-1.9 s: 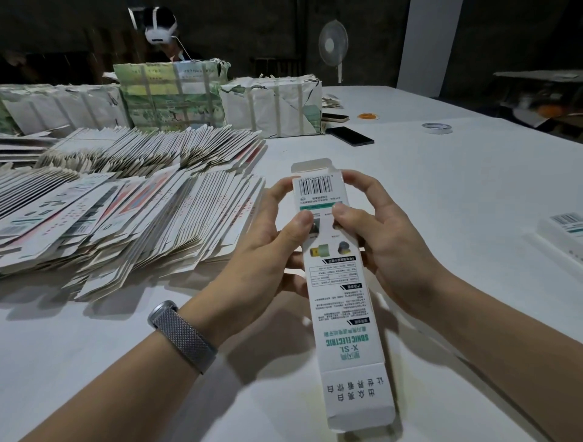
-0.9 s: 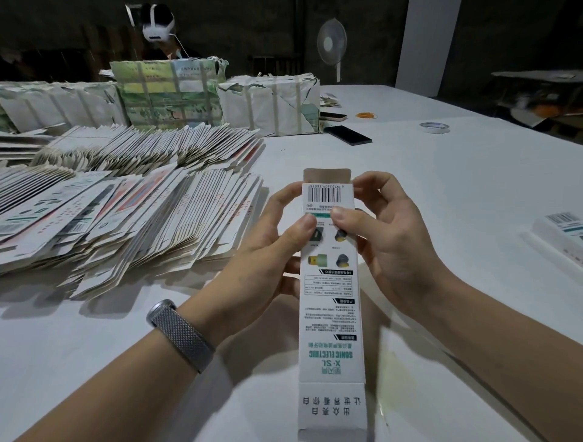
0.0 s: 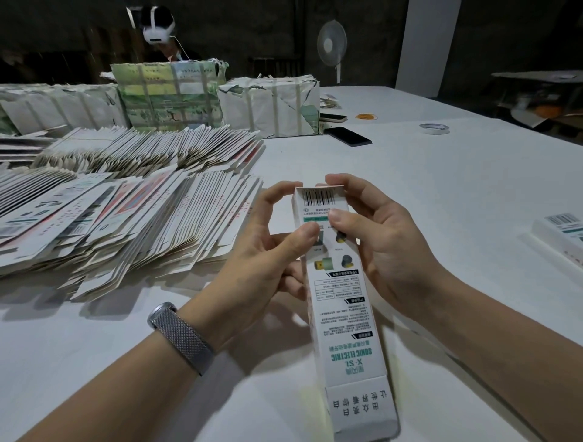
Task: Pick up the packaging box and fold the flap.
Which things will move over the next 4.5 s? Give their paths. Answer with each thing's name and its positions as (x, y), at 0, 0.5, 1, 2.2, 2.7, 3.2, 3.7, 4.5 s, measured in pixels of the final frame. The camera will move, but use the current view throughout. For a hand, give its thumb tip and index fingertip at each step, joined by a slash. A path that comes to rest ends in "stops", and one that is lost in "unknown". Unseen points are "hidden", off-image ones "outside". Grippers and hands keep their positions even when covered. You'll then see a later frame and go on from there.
white toothbrush packaging box: (340, 299) (339, 303) (342, 306) (347, 320) (340, 320) (347, 321) (339, 322) (334, 310)
left hand: (315, 232)/(307, 194) (315, 230)/(311, 198) (321, 232)/(318, 199) (332, 239)/(336, 208) (330, 242)/(332, 205) (344, 247)/(339, 203) (335, 248)/(339, 205) (323, 229)/(320, 192)
right hand: (333, 217)/(323, 185) (329, 214)/(319, 202) (339, 198)/(327, 182) (336, 205)/(336, 216) (335, 205)/(331, 216) (337, 202)/(337, 219) (337, 205)/(345, 222) (326, 206)/(339, 173)

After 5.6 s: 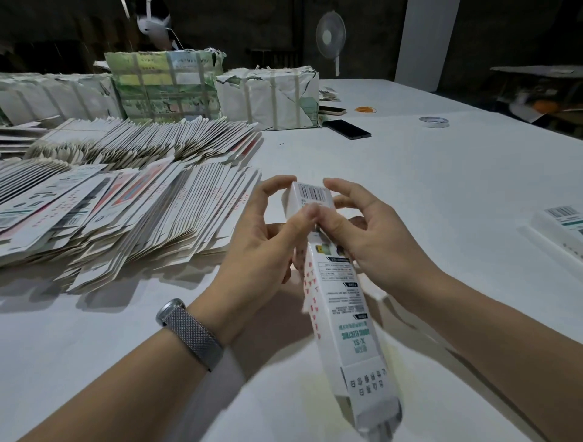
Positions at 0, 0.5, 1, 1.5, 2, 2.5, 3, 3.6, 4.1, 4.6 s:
white toothbrush packaging box: (335, 292) (335, 276) outside outside (550, 230) stops
white toothbrush packaging box: (133, 194) (133, 194) (133, 194) (133, 194) (133, 194) (181, 185) (307, 169) (290, 240) (306, 266) (308, 266)
left hand: (327, 206)/(301, 180) (287, 191)/(278, 169) (270, 203)/(276, 185) (266, 228)/(263, 211) (222, 197)/(220, 176) (181, 210)/(200, 182) (242, 206)/(257, 160) (248, 176)/(296, 186) unknown
right hand: (318, 207)/(319, 177) (311, 234)/(307, 183) (501, 260)/(499, 241) outside (231, 225)/(246, 229) (231, 224)/(235, 235) (298, 159)/(325, 150) (289, 214)/(291, 173) (331, 183)/(291, 198) (315, 199)/(330, 150)

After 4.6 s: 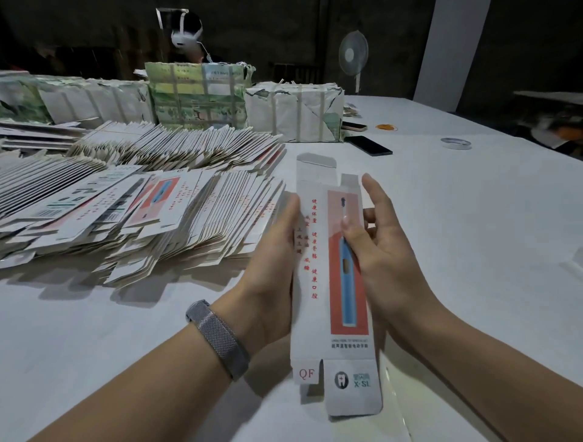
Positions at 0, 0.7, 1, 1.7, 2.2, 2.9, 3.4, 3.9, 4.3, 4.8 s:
white toothbrush packaging box: (334, 278) (320, 281) (325, 281) (322, 276) (328, 278) (333, 297) (339, 304) stops
left hand: (306, 196)/(325, 217) (292, 199)/(347, 226) (297, 194)/(342, 228) (295, 184)/(312, 181) (310, 197)/(316, 174) (311, 207)/(322, 201) (324, 214)/(331, 205) (323, 217)/(337, 196) (319, 215)/(328, 201) (320, 218)/(332, 211)
right hand: (348, 214)/(365, 168) (335, 221)/(343, 181) (348, 211)/(318, 195) (342, 231)/(335, 185) (339, 219)/(337, 179) (342, 232)/(339, 209) (349, 228)/(352, 212) (345, 227)/(340, 201) (348, 224)/(341, 206) (343, 223)/(337, 222)

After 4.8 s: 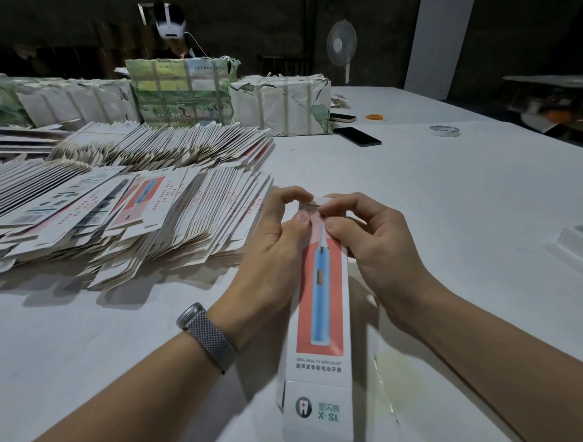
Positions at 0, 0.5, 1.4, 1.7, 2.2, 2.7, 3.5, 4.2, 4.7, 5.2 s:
white toothbrush packaging box: (320, 296) (331, 301) (339, 309) (339, 312) (341, 316) (341, 315) (335, 310) (327, 295) stops
left hand: (303, 211)/(315, 204) (322, 210)/(333, 209) (337, 229)/(332, 216) (341, 232)/(334, 215) (339, 234)/(337, 207) (342, 232)/(341, 197) (333, 222)/(334, 201) (312, 206)/(307, 186) (315, 208)/(310, 187) (308, 207)/(307, 190)
right hand: (327, 215)/(320, 214) (336, 198)/(322, 205) (332, 208)/(334, 226) (329, 209)/(331, 219) (341, 202)/(334, 213) (346, 200)/(335, 213) (357, 182)/(323, 201) (328, 205)/(329, 177) (332, 210)/(331, 193) (329, 204)/(330, 191)

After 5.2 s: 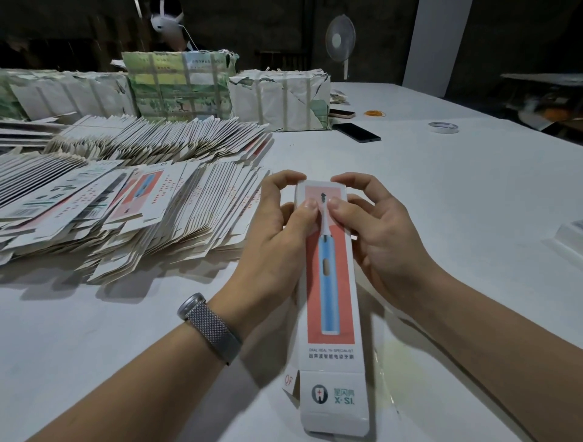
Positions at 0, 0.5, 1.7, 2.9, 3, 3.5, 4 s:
white toothbrush packaging box: (329, 288) (327, 268) outside hidden hidden hidden (582, 230)
white toothbrush packaging box: (140, 194) (140, 194) (140, 194) (140, 194) (140, 194) (277, 156) (305, 224)
left hand: (310, 201)/(309, 184) (326, 208)/(303, 173) (323, 234)/(336, 213) (232, 190)/(236, 171) (211, 203)/(200, 168) (220, 185)/(252, 143) (300, 221)/(266, 173)
right hand: (330, 198)/(331, 185) (333, 195)/(341, 174) (575, 256)/(550, 242) (286, 230)/(273, 224) (280, 227)/(269, 222) (299, 213)/(293, 197) (315, 216)/(323, 175)

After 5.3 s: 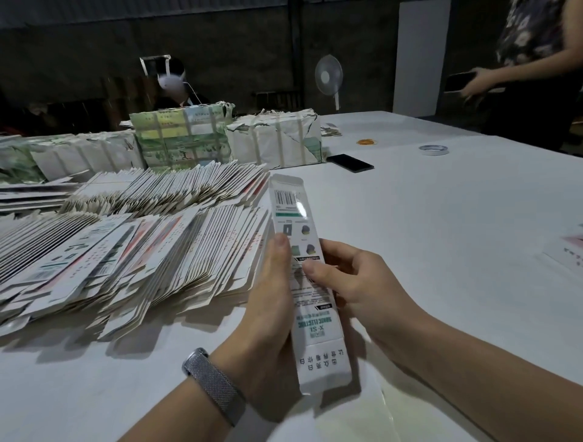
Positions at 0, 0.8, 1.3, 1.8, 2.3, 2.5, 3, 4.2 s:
white toothbrush packaging box: (308, 278) (310, 284) (312, 292) (324, 304) (327, 314) (328, 321) (341, 329) (343, 332)
left hand: (289, 239)/(317, 241) (292, 232)/(324, 236) (307, 240)/(280, 202) (313, 255)/(287, 198) (313, 259)/(307, 216) (318, 263)/(315, 219) (326, 271)/(324, 227) (330, 277)/(317, 246)
right hand: (304, 264)/(295, 247) (323, 245)/(312, 216) (324, 249)/(307, 222) (332, 252)/(317, 214) (331, 256)/(317, 211) (326, 246)/(319, 221) (339, 247)/(329, 232) (335, 247)/(324, 223)

